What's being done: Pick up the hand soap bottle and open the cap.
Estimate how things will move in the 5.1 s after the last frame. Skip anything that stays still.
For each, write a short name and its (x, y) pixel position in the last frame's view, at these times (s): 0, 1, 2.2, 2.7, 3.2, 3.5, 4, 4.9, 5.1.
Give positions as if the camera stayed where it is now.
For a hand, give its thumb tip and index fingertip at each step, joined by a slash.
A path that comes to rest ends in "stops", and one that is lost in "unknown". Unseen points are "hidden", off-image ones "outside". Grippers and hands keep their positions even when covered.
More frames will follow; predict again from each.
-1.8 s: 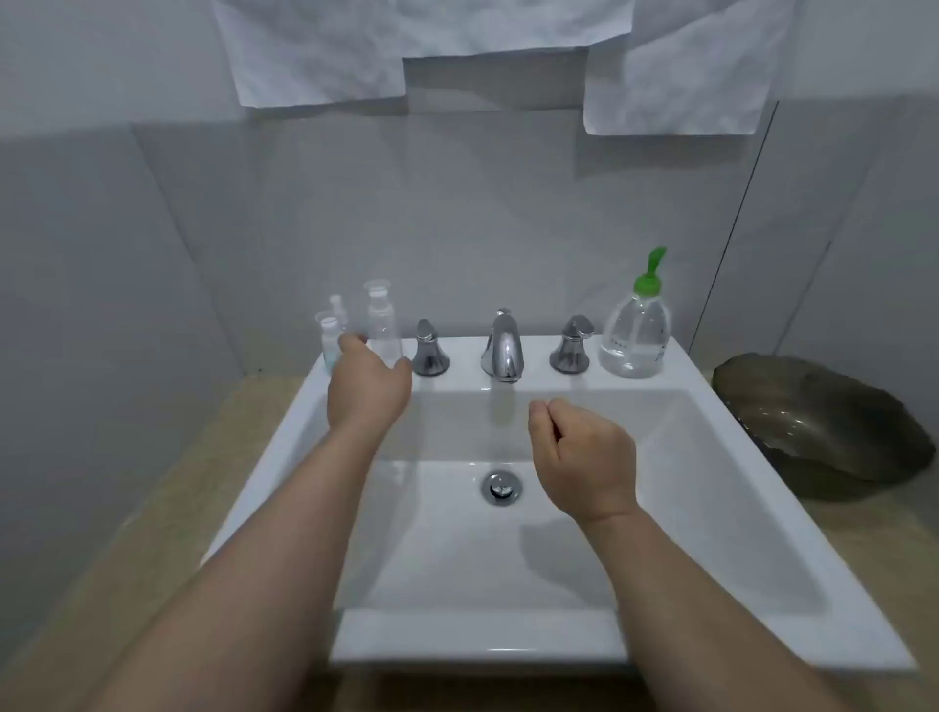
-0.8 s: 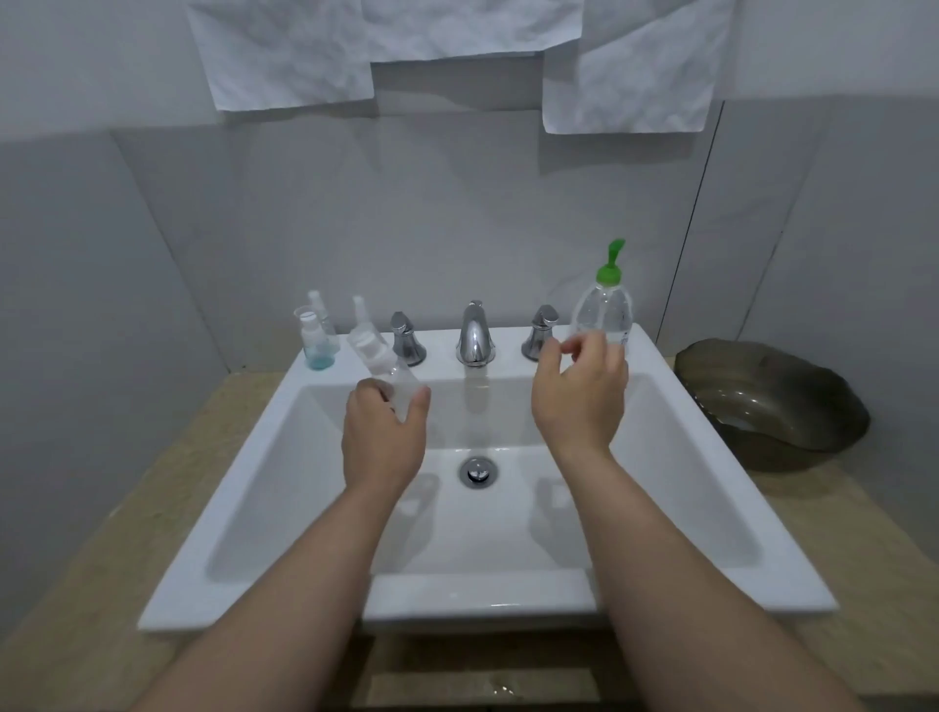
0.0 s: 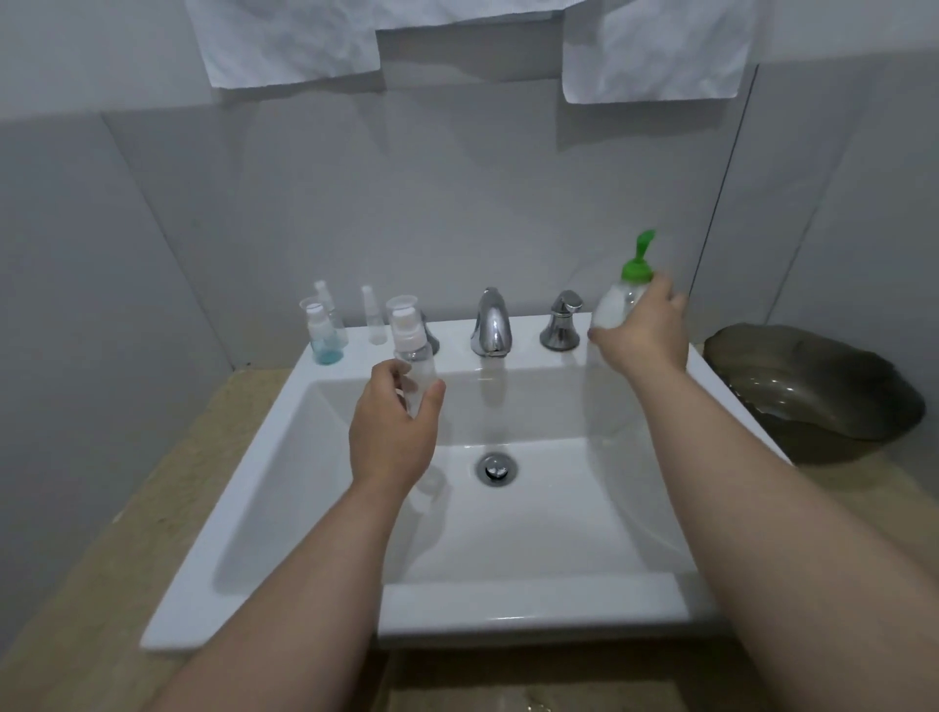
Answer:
clear hand soap bottle with green pump: (622, 308) (570, 477) stops
small clear empty bottle: (417, 371) (472, 416) (501, 431) (503, 424) (503, 427) (502, 429) (497, 429) (481, 413) (504, 404)
white pump cap with clear cover: (405, 321) (516, 382) (563, 428) (567, 420) (563, 424) (563, 426) (558, 425) (654, 329) (643, 323)
left hand: (435, 380)/(407, 368) (478, 449)/(465, 416) (475, 401)/(480, 420) (482, 392)/(482, 438) (487, 405)/(482, 399) (493, 406)/(485, 404) (467, 391)/(473, 423) (452, 384)/(465, 420) (480, 396)/(488, 414)
right hand: (596, 329)/(647, 284) (637, 411)/(634, 398) (557, 393)/(567, 436) (561, 384)/(574, 427) (558, 387)/(575, 431) (557, 387)/(574, 427) (552, 388)/(580, 430) (640, 320)/(659, 317) (629, 320)/(651, 315)

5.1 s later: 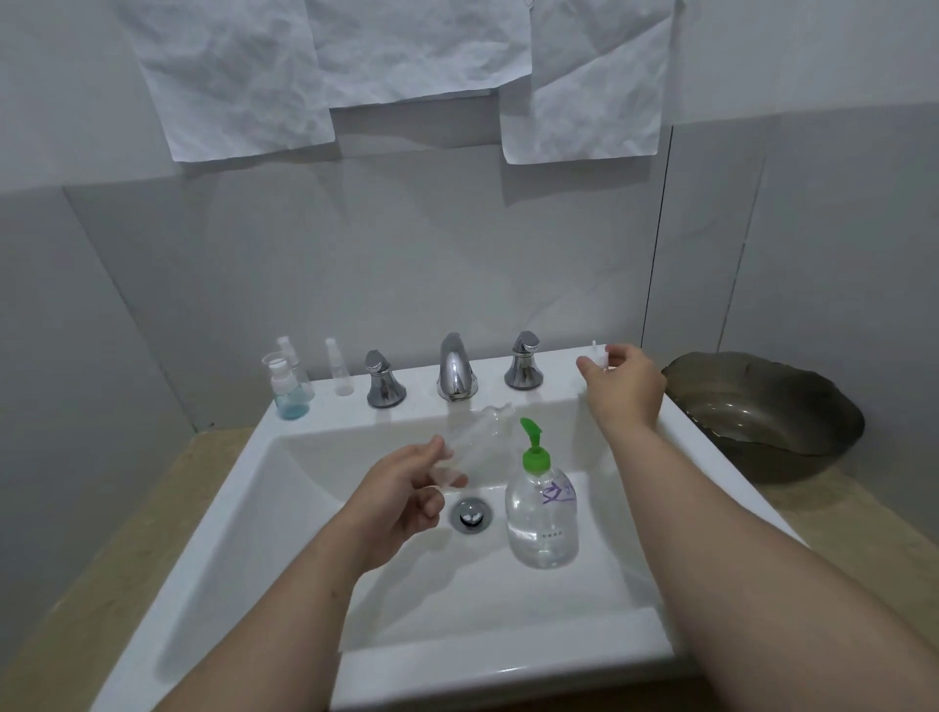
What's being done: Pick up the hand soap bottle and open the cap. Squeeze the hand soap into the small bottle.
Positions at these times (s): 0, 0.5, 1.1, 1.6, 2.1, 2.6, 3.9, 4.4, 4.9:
clear hand soap bottle with green pump: (541, 512) (541, 512) (527, 509) (538, 535) (533, 538) stops
small clear empty bottle: (468, 446) (477, 449) (430, 506) stops
left hand: (443, 440)/(453, 458) (470, 486)/(464, 457) (434, 552)/(428, 513) (436, 561)/(440, 521) (431, 561)/(438, 522) (429, 564)/(434, 525) (430, 565)/(434, 534) (433, 561)/(438, 529) (439, 565)/(433, 533)
right hand: (585, 356)/(605, 350) (586, 352)/(613, 327) (502, 528)/(524, 468) (521, 553)/(512, 507) (510, 551)/(495, 517) (507, 552)/(488, 522) (440, 453)/(472, 500) (459, 459)/(479, 504) (454, 434)/(487, 491)

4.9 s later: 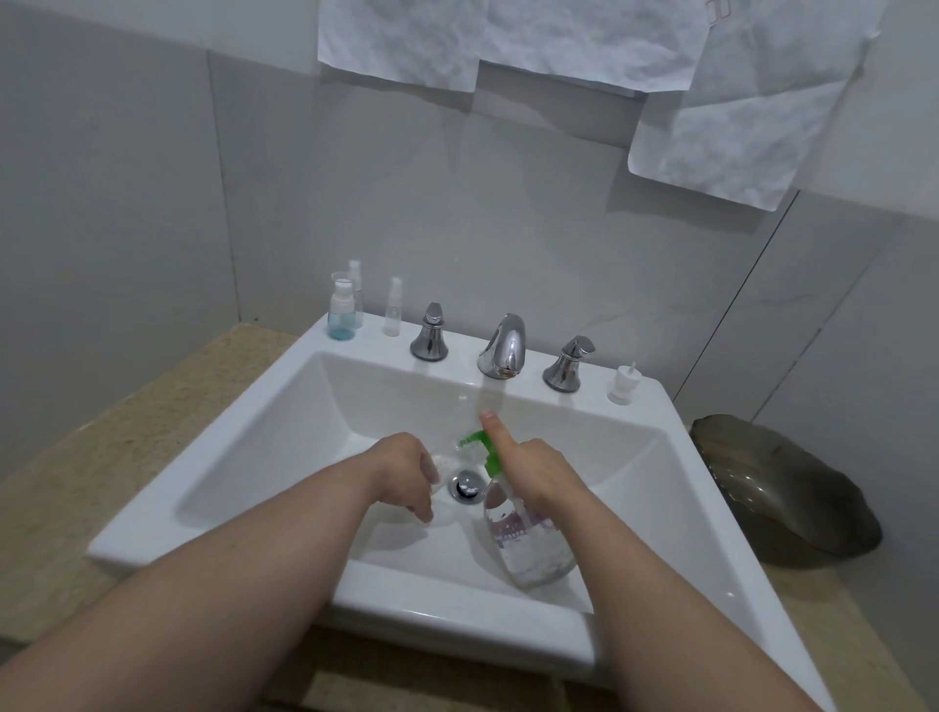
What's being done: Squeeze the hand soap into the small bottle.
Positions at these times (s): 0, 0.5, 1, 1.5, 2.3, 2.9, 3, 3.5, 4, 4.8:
left hand: (431, 519)/(433, 490) (422, 509)/(429, 490) (424, 511)/(429, 493) (421, 511)/(429, 492) (422, 510)/(427, 488) (424, 512)/(429, 491) (423, 514)/(429, 493) (425, 505)/(431, 484) (428, 513)/(436, 482) (434, 447)/(441, 481)
right hand: (490, 406)/(496, 470) (497, 425)/(505, 472) (497, 410)/(500, 477) (498, 425)/(499, 471) (496, 416)/(500, 473) (501, 428)/(505, 471) (502, 428)/(508, 471) (500, 419)/(498, 464) (508, 427)/(502, 473) (497, 422)/(502, 472)

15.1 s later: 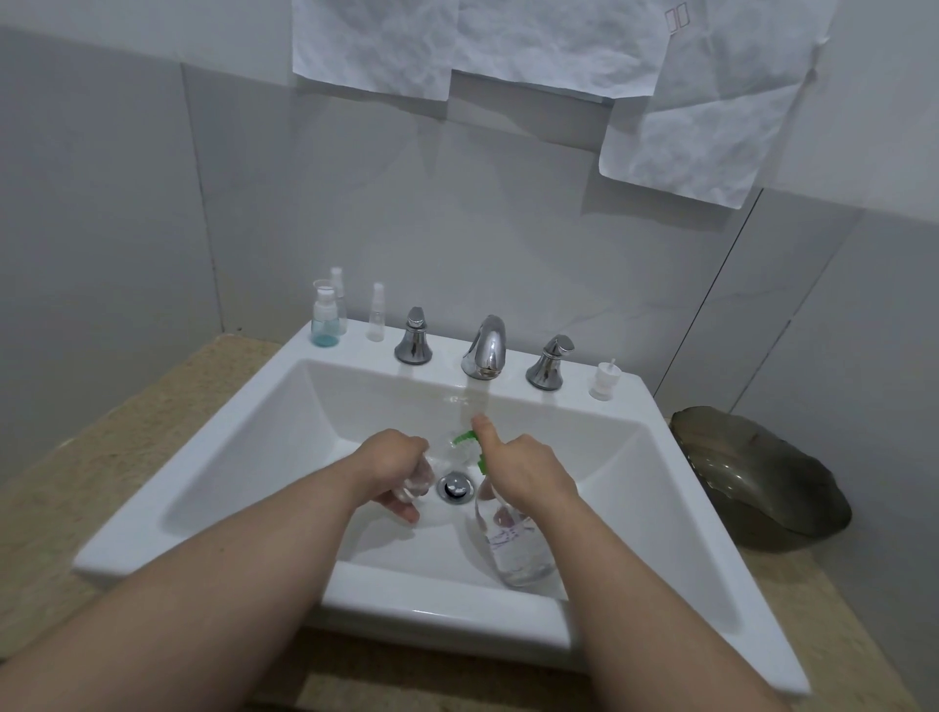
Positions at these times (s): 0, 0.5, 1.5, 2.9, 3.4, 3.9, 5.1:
right hand: (478, 413)/(488, 475) (478, 414)/(491, 469) (480, 416)/(491, 472) (483, 417)/(495, 471) (490, 428)/(493, 473) (485, 417)/(493, 476) (485, 418)/(491, 465)

